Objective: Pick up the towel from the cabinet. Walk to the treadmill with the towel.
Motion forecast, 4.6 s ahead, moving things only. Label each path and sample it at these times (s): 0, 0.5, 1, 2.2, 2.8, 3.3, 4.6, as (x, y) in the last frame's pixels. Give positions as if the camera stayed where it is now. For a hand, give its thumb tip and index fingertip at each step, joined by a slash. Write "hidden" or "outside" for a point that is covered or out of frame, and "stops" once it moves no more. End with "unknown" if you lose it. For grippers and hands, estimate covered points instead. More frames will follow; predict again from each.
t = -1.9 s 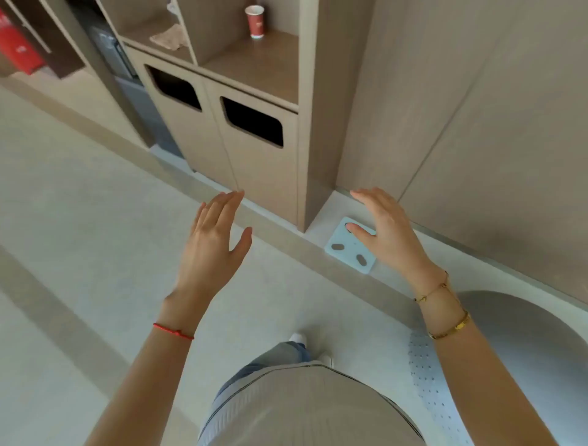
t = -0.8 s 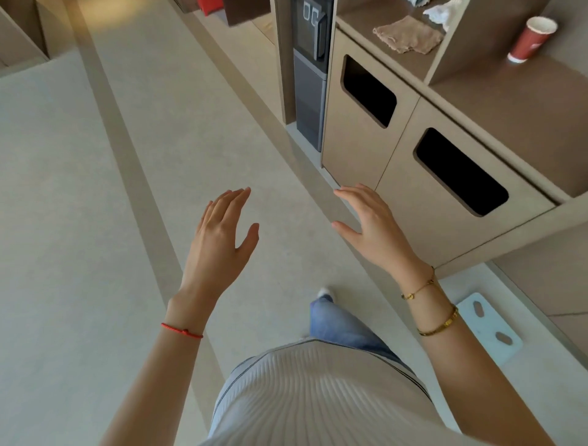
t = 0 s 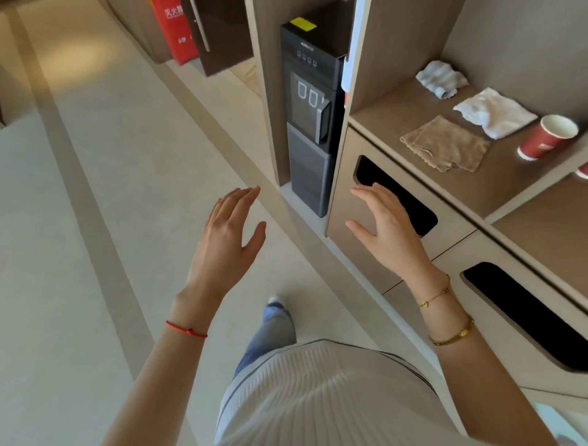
tan towel: (447, 144) (447, 144) (447, 144) (431, 137) (432, 171) (396, 321) hidden
left hand: (260, 223)/(254, 191) (291, 114)/(301, 91) (360, 113)/(375, 94) (389, 134)/(398, 125) (392, 144)/(407, 140) (398, 256)/(424, 262) unknown
right hand: (350, 222)/(356, 192) (357, 153)/(373, 136) (407, 158)/(431, 147) (435, 148)/(449, 143) (428, 186)/(444, 186) (378, 335)/(396, 346) unknown

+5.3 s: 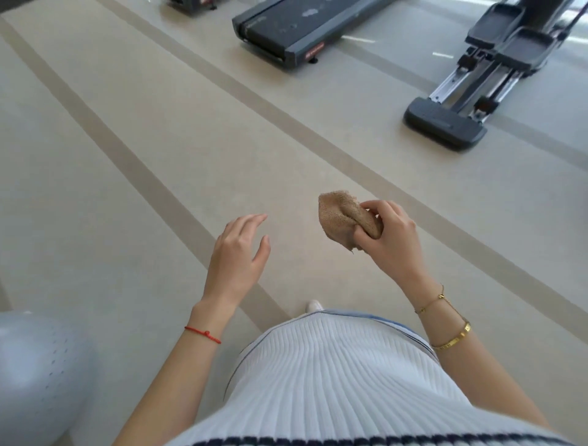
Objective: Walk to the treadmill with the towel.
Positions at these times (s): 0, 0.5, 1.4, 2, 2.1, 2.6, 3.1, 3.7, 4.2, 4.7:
tan towel: (345, 219) (306, 93) outside outside outside outside outside outside outside outside
left hand: (262, 237)/(262, 216) (248, 112)/(247, 104) outside outside outside outside outside outside outside outside
right hand: (361, 229)/(362, 211) (318, 96)/(317, 86) outside outside outside outside outside outside outside outside

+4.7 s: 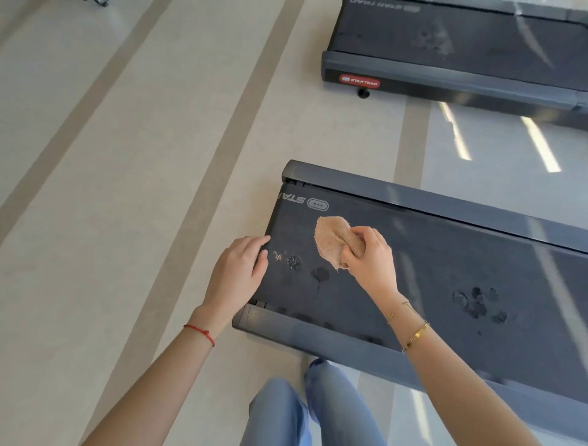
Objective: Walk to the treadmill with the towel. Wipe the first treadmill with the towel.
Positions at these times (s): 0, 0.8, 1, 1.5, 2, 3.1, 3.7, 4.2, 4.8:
tan towel: (336, 241) (308, 251) (308, 251) (306, 265) (308, 273) (294, 252) (299, 211) (298, 196) (306, 210)
left hand: (260, 253)/(266, 240) (274, 277)/(274, 269) (274, 279)/(275, 269) (271, 280)/(270, 270) (269, 279)/(265, 266) (269, 278)/(262, 265) (273, 255)/(267, 243) stops
right hand: (349, 249)/(350, 234) (315, 255)/(318, 244) (307, 262)/(306, 249) (298, 263)/(295, 261) (299, 277)/(295, 263) (285, 253)/(283, 239) (290, 211)/(294, 197) (288, 195)/(292, 183) (296, 210)/(298, 198)

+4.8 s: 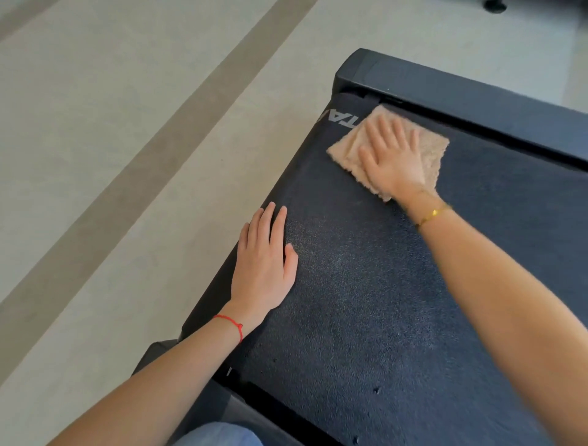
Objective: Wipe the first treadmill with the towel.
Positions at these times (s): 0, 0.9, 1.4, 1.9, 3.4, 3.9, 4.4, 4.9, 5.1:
tan towel: (389, 153) (371, 316) (331, 354) (288, 294) (519, 313) (504, 248) (435, 183) (467, 223) (510, 208)
left hand: (286, 244)/(278, 212) (253, 289)/(256, 258) (230, 317)/(233, 284) (218, 329)/(223, 311) (375, 285)/(374, 249) (373, 283)/(366, 243) stops
right hand: (364, 147)/(372, 121) (345, 313)/(343, 272) (301, 353)/(295, 309) (257, 300)/(255, 261) (500, 296)/(520, 267) (484, 237)/(489, 207) (416, 180)/(412, 152) (446, 223)/(437, 192) (486, 200)/(489, 172)

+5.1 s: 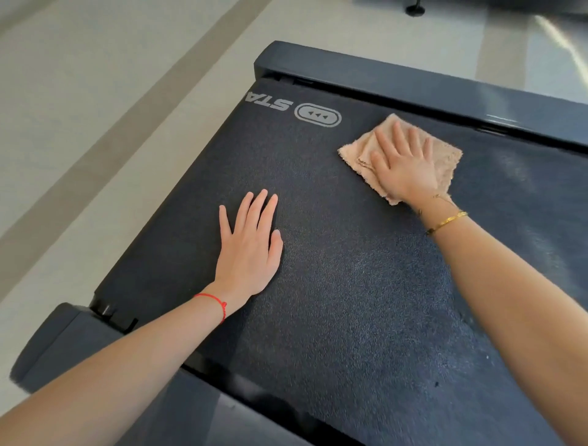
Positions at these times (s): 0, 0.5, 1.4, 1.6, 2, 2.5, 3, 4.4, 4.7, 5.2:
tan towel: (401, 158) (370, 346) (450, 324) (439, 324) (410, 170) (413, 142) (464, 201) (440, 400) (541, 336) outside
left hand: (275, 229)/(271, 196) (295, 235)/(292, 203) (352, 227)/(351, 194) (350, 226)/(349, 193) (352, 227)/(350, 194) (353, 228)/(350, 194) (353, 227)/(350, 195) (363, 273)/(367, 238) (385, 276)/(391, 241) (445, 287)/(456, 253)
right hand: (377, 152)/(381, 130) (338, 349)/(331, 305) (414, 313)/(419, 271) (413, 317)/(408, 275) (390, 163)/(395, 139) (392, 133)/(397, 112) (443, 195)/(445, 168) (418, 398)/(413, 345) (510, 316)/(526, 280) (560, 399)/(581, 358)

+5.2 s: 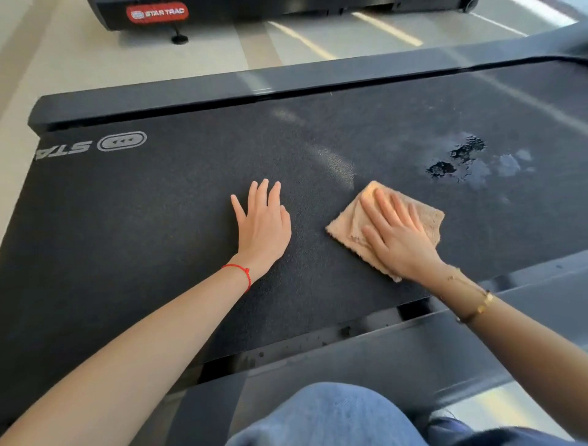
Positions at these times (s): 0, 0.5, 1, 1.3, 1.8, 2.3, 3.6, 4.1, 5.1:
tan towel: (387, 228) (381, 246) (331, 187) (354, 168) (311, 142) (304, 135) (402, 237) (416, 223) (451, 204)
left hand: (279, 205)/(274, 181) (286, 198)/(277, 175) (286, 200)/(270, 177) (285, 198)/(268, 176) (286, 193)/(267, 172) (288, 192)/(268, 172) (297, 196)/(285, 175) (341, 194)/(332, 171) (353, 189)/(346, 166)
right hand: (366, 225)/(365, 198) (367, 252)/(352, 222) (314, 195)/(302, 172) (339, 169)/(330, 147) (298, 141)/(290, 124) (291, 136)/(280, 120) (388, 252)/(367, 225) (401, 232)/(384, 204) (434, 204)/(425, 179)

